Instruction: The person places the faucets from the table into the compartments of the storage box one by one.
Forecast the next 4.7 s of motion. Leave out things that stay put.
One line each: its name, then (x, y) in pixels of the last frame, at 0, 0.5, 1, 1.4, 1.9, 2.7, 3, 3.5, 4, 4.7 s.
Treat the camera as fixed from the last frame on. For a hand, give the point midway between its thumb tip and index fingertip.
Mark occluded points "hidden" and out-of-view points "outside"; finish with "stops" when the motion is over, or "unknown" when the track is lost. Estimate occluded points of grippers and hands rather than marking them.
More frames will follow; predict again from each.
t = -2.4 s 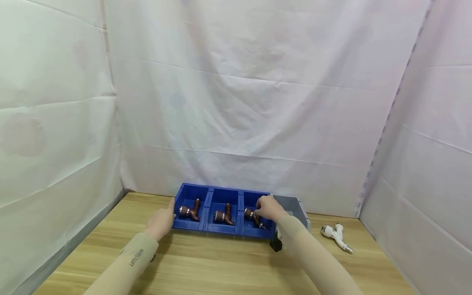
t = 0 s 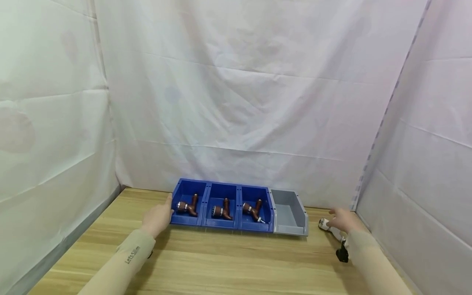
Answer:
white faucet: (334, 229) (335, 229) (336, 229) (336, 228) (335, 227) (334, 227) (334, 225) (334, 222) (333, 217) (331, 214)
right hand: (330, 220) (332, 227) (333, 229) (333, 232) (333, 231) (333, 230) (332, 229) (331, 225) (329, 220) (327, 218)

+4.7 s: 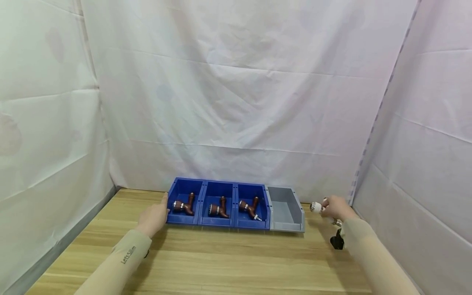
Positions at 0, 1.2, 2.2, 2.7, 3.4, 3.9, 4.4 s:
white faucet: (326, 210) (324, 206) (321, 203) (321, 202) (315, 200) stops
right hand: (323, 214) (320, 210) (318, 208) (318, 206) (311, 204) stops

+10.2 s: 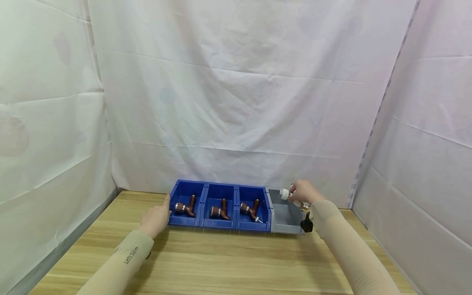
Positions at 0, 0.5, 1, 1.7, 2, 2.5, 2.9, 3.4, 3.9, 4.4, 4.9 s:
white faucet: (294, 197) (294, 197) (293, 198) (291, 199) (291, 200) (290, 201) (290, 202) stops
right hand: (290, 199) (291, 200) (290, 201) (288, 202) (287, 203) (288, 206) (287, 206) (286, 207) stops

